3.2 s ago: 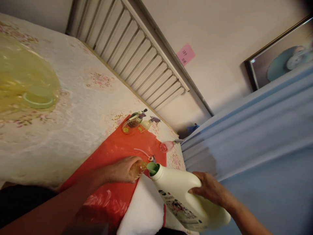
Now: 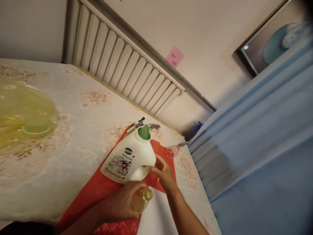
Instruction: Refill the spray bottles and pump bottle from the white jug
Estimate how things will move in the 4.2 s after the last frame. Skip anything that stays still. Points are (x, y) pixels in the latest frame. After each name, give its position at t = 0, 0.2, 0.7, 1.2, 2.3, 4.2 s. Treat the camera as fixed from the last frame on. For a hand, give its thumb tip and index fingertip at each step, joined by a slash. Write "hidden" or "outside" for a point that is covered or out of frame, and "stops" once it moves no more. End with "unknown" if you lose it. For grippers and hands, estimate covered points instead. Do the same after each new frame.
gray spray trigger head with tube: (157, 169) (157, 169) (161, 170) (168, 173) (194, 209) (157, 192)
right hand: (151, 168)/(153, 155) (163, 166)/(165, 164) (159, 170)/(163, 163) (167, 167)/(166, 168) (189, 209)/(188, 196) (157, 192)/(152, 187)

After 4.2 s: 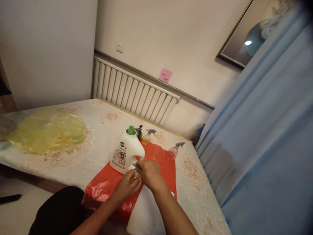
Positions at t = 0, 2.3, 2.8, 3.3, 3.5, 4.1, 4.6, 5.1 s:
right hand: (140, 170)/(137, 168) (147, 170)/(141, 160) (142, 169)/(136, 166) (139, 173)/(140, 173) (137, 176)/(137, 169) (137, 175)/(136, 171) (135, 173)/(140, 172) (137, 172)/(135, 172)

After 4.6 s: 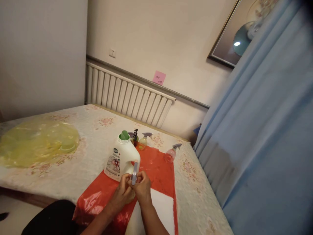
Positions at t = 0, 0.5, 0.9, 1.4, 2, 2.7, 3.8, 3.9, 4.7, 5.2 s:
right hand: (131, 181)/(135, 179) (132, 180)/(130, 179) (130, 182)/(132, 179) (133, 181)/(130, 179) (130, 182)/(134, 180) (132, 180)/(131, 180) (134, 180)/(130, 178) stops

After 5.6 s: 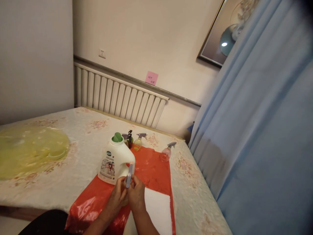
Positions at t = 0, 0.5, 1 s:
left hand: (128, 186)/(127, 179) (127, 191)/(126, 178) (103, 187)/(104, 187)

